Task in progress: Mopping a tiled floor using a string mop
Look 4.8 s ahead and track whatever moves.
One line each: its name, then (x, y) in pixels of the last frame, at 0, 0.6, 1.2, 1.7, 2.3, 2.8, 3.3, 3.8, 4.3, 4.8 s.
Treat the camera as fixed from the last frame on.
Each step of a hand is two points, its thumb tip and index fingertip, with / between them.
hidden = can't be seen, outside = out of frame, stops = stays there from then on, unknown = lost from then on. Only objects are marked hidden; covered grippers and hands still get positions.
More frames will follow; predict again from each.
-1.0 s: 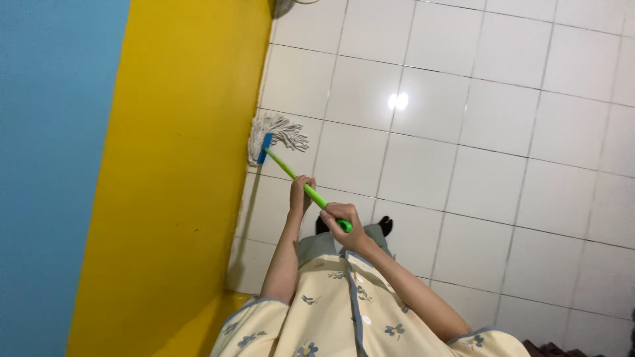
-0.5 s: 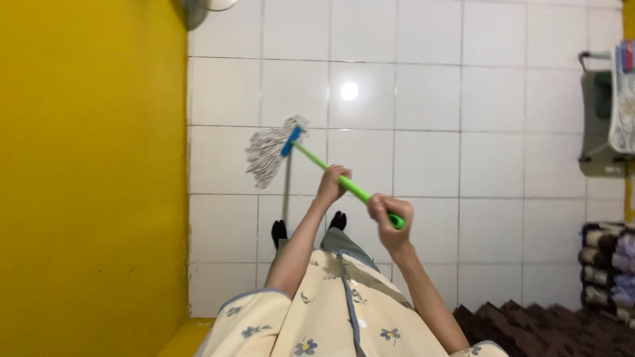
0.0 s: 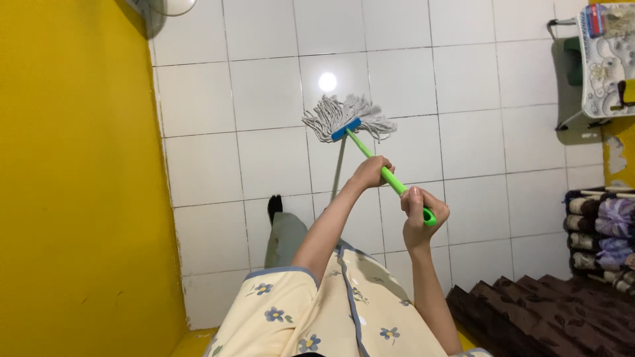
string mop with green handle: (359, 145) (213, 126) (138, 126) (126, 133) (144, 128) (282, 65) (305, 51) (172, 47) (124, 29) (159, 21)
left hand: (392, 170)/(387, 176) (272, 142)/(273, 140) (195, 138)/(196, 150) (180, 142)/(179, 155) (203, 140)/(199, 154) (328, 91)/(326, 100) (349, 93)/(347, 99) (235, 80)/(232, 84) (188, 67)/(187, 79) (222, 55)/(221, 67)
right hand: (413, 185)/(406, 216) (267, 137)/(269, 155) (152, 156)/(175, 169) (129, 171)/(152, 181) (168, 163)/(191, 172) (328, 80)/(329, 102) (358, 62)/(357, 95) (217, 65)/(226, 81) (140, 40)/(158, 61) (193, 11)/(214, 29)

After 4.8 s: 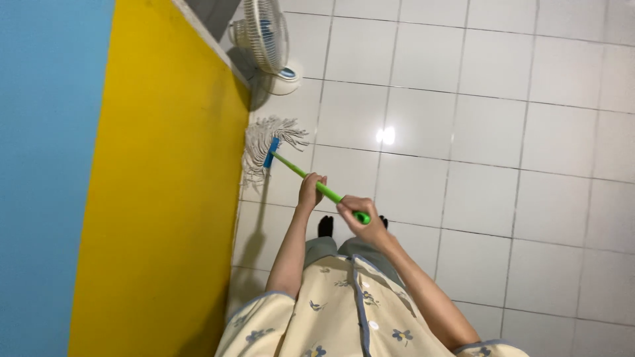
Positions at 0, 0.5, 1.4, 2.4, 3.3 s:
string mop with green handle: (290, 166) (432, 150) (291, 96) (361, 63) (477, 54)
left hand: (326, 177)/(322, 187) (457, 185)/(453, 188) (324, 132)/(328, 129) (389, 98)/(385, 109) (488, 111)/(489, 111)
right hand: (336, 206)/(350, 223) (508, 198)/(499, 224) (341, 118)/(339, 134) (426, 80)/(433, 102) (585, 55)/(557, 86)

